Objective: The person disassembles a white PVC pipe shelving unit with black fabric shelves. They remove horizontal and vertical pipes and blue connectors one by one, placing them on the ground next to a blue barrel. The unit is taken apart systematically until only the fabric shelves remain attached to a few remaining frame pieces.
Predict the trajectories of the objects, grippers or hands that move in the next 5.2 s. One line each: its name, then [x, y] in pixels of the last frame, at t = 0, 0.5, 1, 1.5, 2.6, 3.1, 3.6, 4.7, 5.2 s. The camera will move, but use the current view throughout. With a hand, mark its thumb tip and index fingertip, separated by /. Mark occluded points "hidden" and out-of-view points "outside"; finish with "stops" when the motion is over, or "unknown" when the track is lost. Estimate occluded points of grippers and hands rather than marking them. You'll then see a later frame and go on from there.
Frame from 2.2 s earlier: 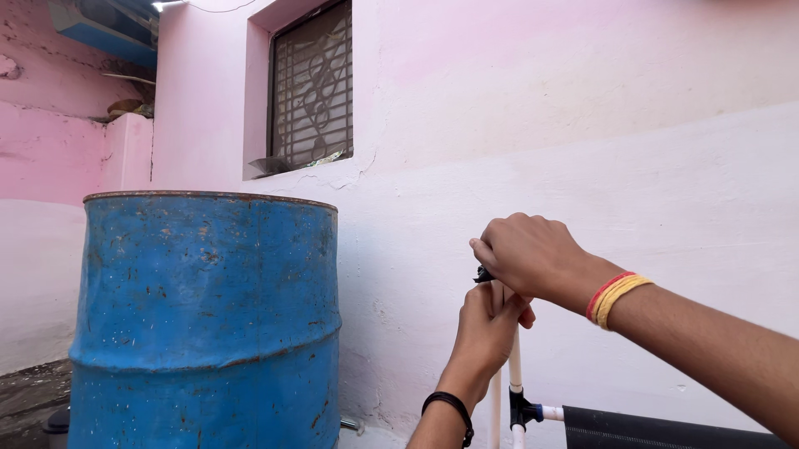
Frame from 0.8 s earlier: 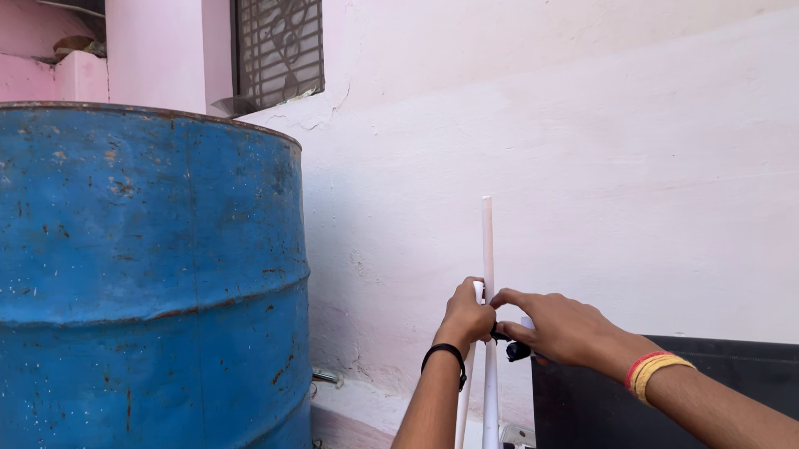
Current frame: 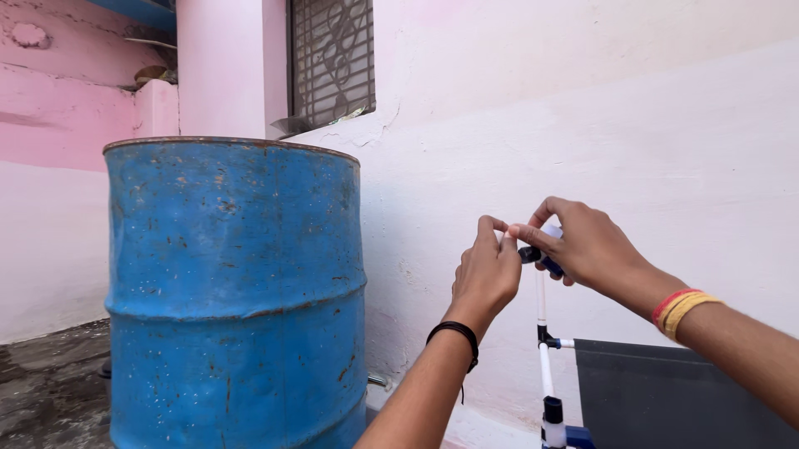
white, black and blue corner connector: [544, 252] outside outside outside hidden hidden hidden hidden hidden
short white PVC pipe: [487, 410] outside outside outside hidden hidden hidden hidden hidden
white, black and blue corner connector: [557, 427] [557, 427] [557, 427] [557, 427] [557, 427] [557, 427] [586, 405] [581, 405] [595, 374]
left hand: [507, 239]/[504, 236] [369, 423]/[374, 424] outside outside [660, 355]/[629, 317] [558, 390]/[540, 358] [639, 444]/[600, 407] [613, 439]/outside [654, 425]/outside
right hand: [504, 233]/[534, 242] outside/[406, 423] outside outside [739, 376]/[695, 327] [636, 371]/[620, 332] [537, 397]/[558, 391] [532, 386]/[556, 419] [535, 363]/[565, 396]

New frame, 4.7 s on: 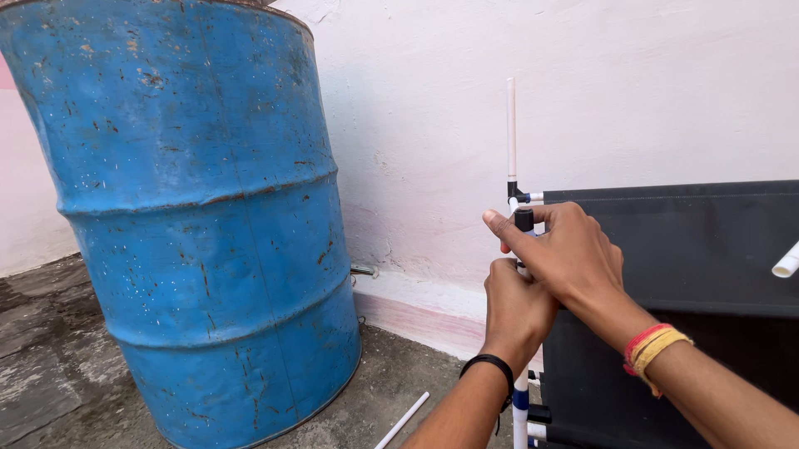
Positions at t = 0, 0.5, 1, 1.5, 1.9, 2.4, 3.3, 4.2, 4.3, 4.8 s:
white, black and blue corner connector: [526, 227] [538, 197] [499, 231] [537, 230] [540, 231] [524, 215] [510, 229] [475, 224] [477, 240] [481, 261]
white PVC crossbar pipe: [514, 206] [514, 206] [514, 206] [519, 201] [520, 200] [522, 190] [510, 203] [513, 201] [510, 208] [506, 231]
left hand: [562, 269]/[545, 284] [597, 245]/[562, 282] [499, 193]/[518, 217] [548, 214]/[556, 235] [542, 219]/[561, 225] [539, 209]/[533, 218] [518, 255]/[503, 245] [503, 249]/[479, 208] [498, 254]/[480, 217] [456, 246]/[474, 270]
right hand: [486, 228]/[511, 259] [489, 207]/[520, 236] [533, 188]/[530, 210] [529, 230]/[529, 234] [537, 228]/[543, 237] [529, 208]/[520, 213] [507, 223]/[515, 214] [504, 221]/[498, 217] [498, 223]/[494, 218] [511, 236]/[510, 229]

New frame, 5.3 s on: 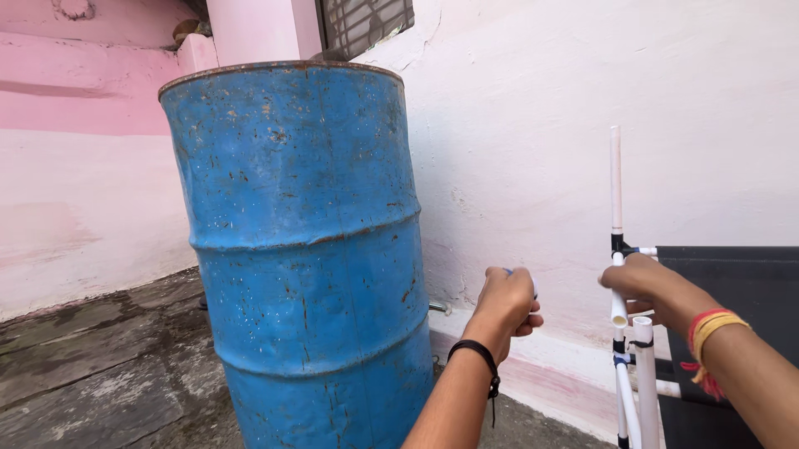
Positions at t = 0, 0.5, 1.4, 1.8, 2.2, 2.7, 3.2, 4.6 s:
white, black and blue corner connector: [516, 277] [472, 400] outside stops
white and black corner connector: hidden hidden hidden outside outside [794, 78] outside outside
short white PVC pipe: hidden hidden hidden outside outside outside [749, 66] [680, 115]
long white PVC pipe: hidden hidden hidden hidden hidden outside [705, 55] hidden
white PVC crossbar pipe: [618, 289] [633, 272] stops
left hand: [520, 279]/[513, 280] [489, 382]/[482, 364] outside [594, 259]/[593, 266] outside outside/[730, 189] [754, 88]/[751, 87] outside
right hand: [600, 271]/[609, 283] [472, 364]/[467, 338] outside [625, 248]/[614, 233] outside outside [750, 225]/[757, 209] outside

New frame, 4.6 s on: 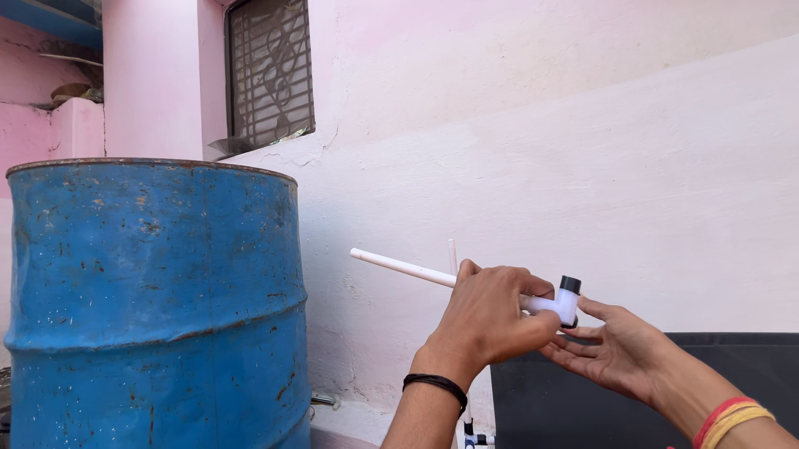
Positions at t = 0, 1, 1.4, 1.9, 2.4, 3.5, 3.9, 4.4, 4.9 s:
white and black corner connector: [566, 303] [500, 281] [581, 357] [552, 306] [312, 433] hidden hidden hidden hidden
short white PVC pipe: [443, 278] [407, 376] [435, 356] [402, 347] outside outside outside hidden hidden
long white PVC pipe: hidden [671, 351] [672, 385] outside outside outside outside outside [706, 405]
left hand: [551, 326]/[548, 309] [503, 292]/[508, 328] [558, 364]/[556, 360] [526, 329]/[503, 345] [278, 410]/[280, 420] outside outside/[311, 444] [444, 316]/[447, 318] outside/[553, 438]
right hand: [582, 305]/[568, 331] [614, 350]/[601, 354] [590, 360]/[614, 394] [525, 283]/[534, 302] [309, 442]/[308, 442] outside outside [426, 342]/[415, 346] outside/[575, 441]

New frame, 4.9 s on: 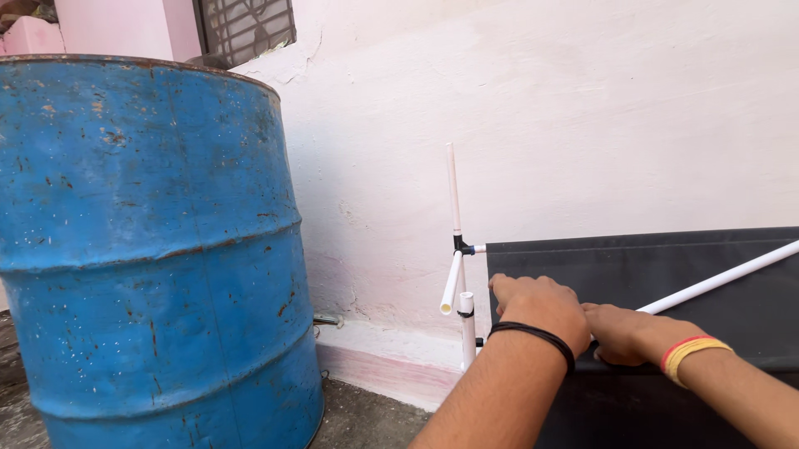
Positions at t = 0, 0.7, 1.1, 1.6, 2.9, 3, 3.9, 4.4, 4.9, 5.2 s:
long white PVC pipe: [705, 286] [700, 219] [494, 115] [295, 341] hidden hidden hidden hidden hidden hidden
white PVC crossbar pipe: [452, 282] [452, 282] [452, 282] hidden [452, 280] [454, 277] [447, 300] [437, 327] [441, 374] [443, 383]
left hand: [569, 341]/[552, 324] [542, 269]/[535, 245] [370, 208]/[374, 212] [255, 423]/[260, 423] [459, 280]/[448, 283] [456, 294]/[451, 295] [434, 341]/[419, 345] [452, 259]/[448, 260] [480, 265]/[444, 258] [482, 299]/[466, 291]
right hand: [595, 356]/[571, 333] [586, 246]/[569, 238] [565, 189]/[562, 150] [406, 299]/[419, 301] [460, 285]/[462, 302] [463, 292]/[459, 309] [449, 270]/[447, 283] [439, 308]/[452, 316] [443, 226]/[448, 217] [423, 236]/[450, 245]

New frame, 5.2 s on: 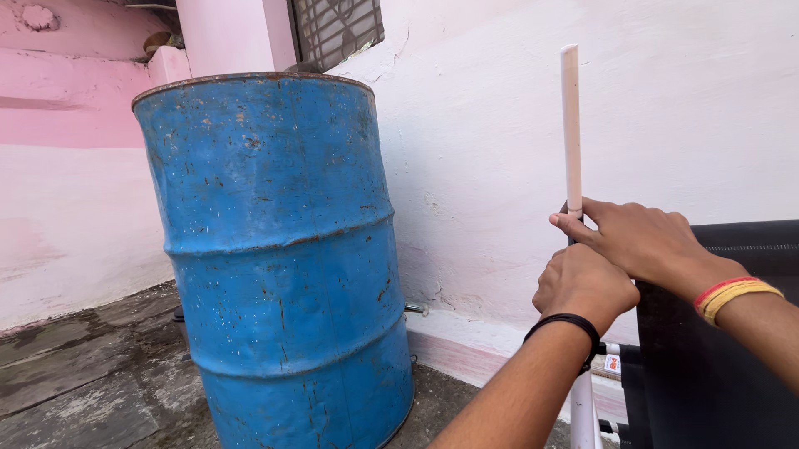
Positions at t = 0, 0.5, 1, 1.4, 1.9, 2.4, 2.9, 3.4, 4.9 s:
white PVC crossbar pipe: [582, 374] [562, 342] [557, 340] [590, 420] [530, 350] [538, 352] [540, 349] [541, 346] [543, 357]
left hand: [624, 291]/[602, 282] [572, 245]/[584, 273] [573, 258]/[571, 272] [591, 268]/[586, 288] [571, 247]/[562, 264] [585, 266]/[588, 274] [594, 317]/[574, 283] [577, 257]/[576, 274] [599, 280]/[600, 299]
right hand: [554, 224]/[578, 234] [553, 229]/[578, 251] [557, 220]/[589, 252] [552, 222]/[583, 249] [556, 220]/[592, 251] stops

